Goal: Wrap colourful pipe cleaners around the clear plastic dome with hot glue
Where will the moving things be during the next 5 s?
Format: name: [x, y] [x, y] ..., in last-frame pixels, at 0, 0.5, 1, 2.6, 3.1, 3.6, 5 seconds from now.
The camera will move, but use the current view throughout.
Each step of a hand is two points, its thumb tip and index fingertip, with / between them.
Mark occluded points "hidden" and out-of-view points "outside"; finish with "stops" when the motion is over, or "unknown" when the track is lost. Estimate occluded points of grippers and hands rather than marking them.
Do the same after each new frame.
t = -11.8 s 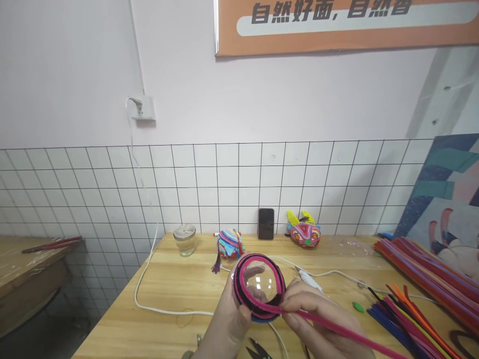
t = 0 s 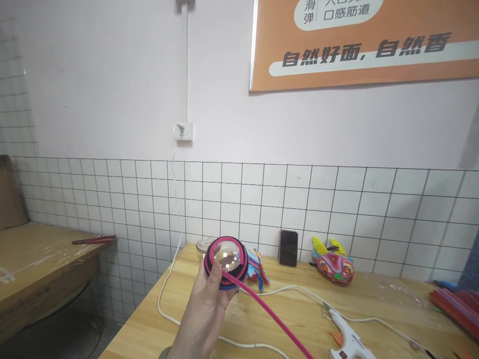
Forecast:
clear plastic dome wrapped in pipe cleaners: [226, 263] [264, 286] [281, 302] [291, 312] [291, 313] [288, 319] [286, 306]
magenta pipe cleaner: [263, 305] [295, 334] [366, 348] [363, 334] [358, 329] [338, 323] [343, 337]
left hand: [217, 254]/[229, 245] [258, 277]/[262, 267] [282, 298]/[281, 286] [295, 310]/[290, 293] [272, 299]/[285, 285] unknown

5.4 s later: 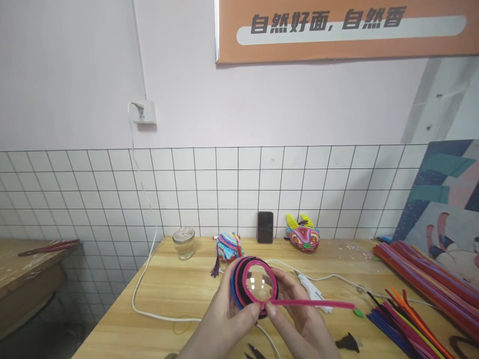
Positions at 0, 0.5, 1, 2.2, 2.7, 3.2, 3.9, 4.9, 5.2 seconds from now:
clear plastic dome wrapped in pipe cleaners: [254, 286] [253, 286] [254, 287] [247, 284] [250, 286] [251, 286] [271, 306] [266, 307] [265, 309]
magenta pipe cleaner: [302, 303] [304, 305] [305, 306] [295, 298] [288, 290] [272, 307] hidden hidden hidden
left hand: [260, 299]/[253, 261] [261, 299]/[251, 261] [259, 301]/[253, 261] [254, 293]/[245, 257] [254, 309]/[242, 259] [251, 306]/[247, 257] [253, 337]/[256, 268] [247, 341]/[259, 267] [246, 342]/[259, 267]
right hand: [267, 300]/[265, 271] [266, 302]/[264, 271] [267, 297]/[264, 272] [276, 295]/[277, 306] [280, 287]/[279, 295] unknown

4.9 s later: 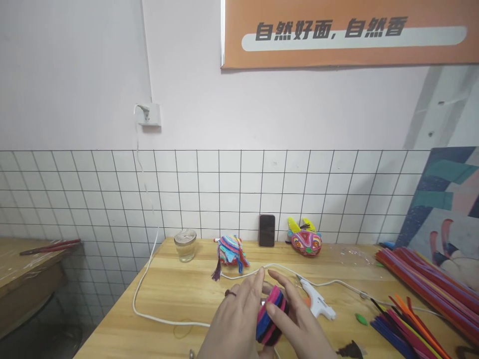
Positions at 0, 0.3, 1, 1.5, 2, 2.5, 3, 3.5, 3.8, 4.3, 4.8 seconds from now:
clear plastic dome wrapped in pipe cleaners: [269, 312] [269, 313] [271, 302] [282, 286] [278, 290] [276, 292] [274, 296] [271, 306] [273, 304] [279, 299] [279, 309]
magenta pipe cleaner: hidden hidden hidden [281, 331] [279, 334] [285, 332] [283, 333] [287, 343] [291, 341] [298, 341] [303, 347]
left hand: [250, 347]/[262, 271] [249, 348]/[263, 271] [264, 329]/[253, 263] [246, 279]/[243, 306] [260, 303]/[265, 299] [244, 283]/[245, 296] [235, 274]/[232, 291] [251, 287]/[245, 311] [239, 279]/[238, 302] [211, 265]/[207, 280] [231, 269]/[237, 279]
right hand: [268, 298]/[265, 271] [266, 301]/[265, 272] [282, 276]/[271, 269] [292, 268]/[277, 271] [289, 270]/[276, 279] [282, 272]/[269, 277] [281, 274]/[268, 277] [276, 278]/[264, 282] [278, 277]/[264, 280] [285, 272]/[269, 272] [281, 277]/[264, 281]

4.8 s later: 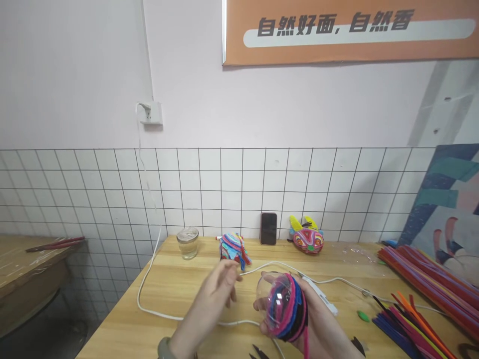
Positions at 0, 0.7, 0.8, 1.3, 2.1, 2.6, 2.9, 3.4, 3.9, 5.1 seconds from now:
clear plastic dome wrapped in pipe cleaners: [282, 305] [290, 320] [289, 318] [291, 308] [301, 308] [308, 292] [310, 280] [296, 289] [271, 329] hidden
magenta pipe cleaner: [306, 342] [322, 350] [322, 349] [321, 344] [334, 351] [337, 342] [333, 337] [310, 345] outside hidden
left hand: [234, 266]/[240, 276] [214, 251]/[217, 273] [204, 246]/[207, 262] [177, 249]/[180, 246] [286, 321]/[284, 301] [252, 315]/[250, 327] [200, 261]/[200, 275] [214, 260]/[215, 284] [264, 283]/[279, 283] [237, 273]/[240, 282]
right hand: [283, 274]/[267, 278] [279, 281]/[255, 282] [280, 281]/[257, 281] [287, 276]/[266, 273] [295, 273]/[271, 266] [307, 265]/[288, 258] [311, 262]/[292, 257] [307, 265]/[287, 257] [272, 302]/[273, 265] unknown

